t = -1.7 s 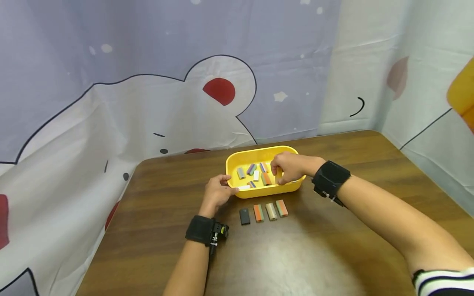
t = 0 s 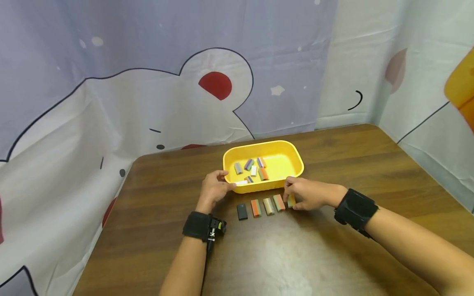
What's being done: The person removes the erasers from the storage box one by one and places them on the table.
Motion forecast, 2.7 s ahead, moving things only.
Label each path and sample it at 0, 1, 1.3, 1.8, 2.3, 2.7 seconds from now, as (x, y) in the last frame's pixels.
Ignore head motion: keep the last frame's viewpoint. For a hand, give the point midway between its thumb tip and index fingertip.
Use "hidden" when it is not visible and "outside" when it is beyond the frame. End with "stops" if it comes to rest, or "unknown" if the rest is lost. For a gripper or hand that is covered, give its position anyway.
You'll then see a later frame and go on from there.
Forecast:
right hand: (287, 205) (287, 207) (287, 207) (286, 207) (277, 191) (262, 171)

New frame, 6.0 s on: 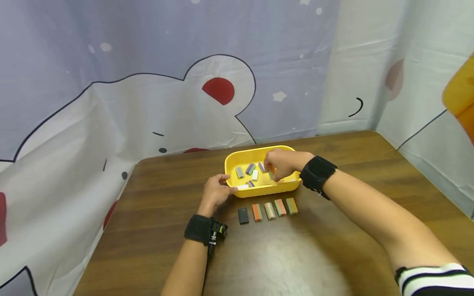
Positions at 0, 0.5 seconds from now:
orange and green eraser: (273, 173) (285, 177)
right hand: (269, 176) (281, 180)

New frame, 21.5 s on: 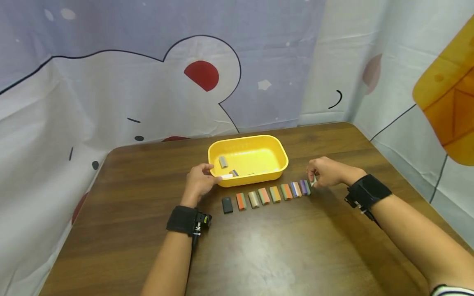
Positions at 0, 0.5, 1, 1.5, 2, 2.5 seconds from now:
right hand: (311, 183) (315, 187) (314, 188) (312, 189) (309, 184) (273, 159)

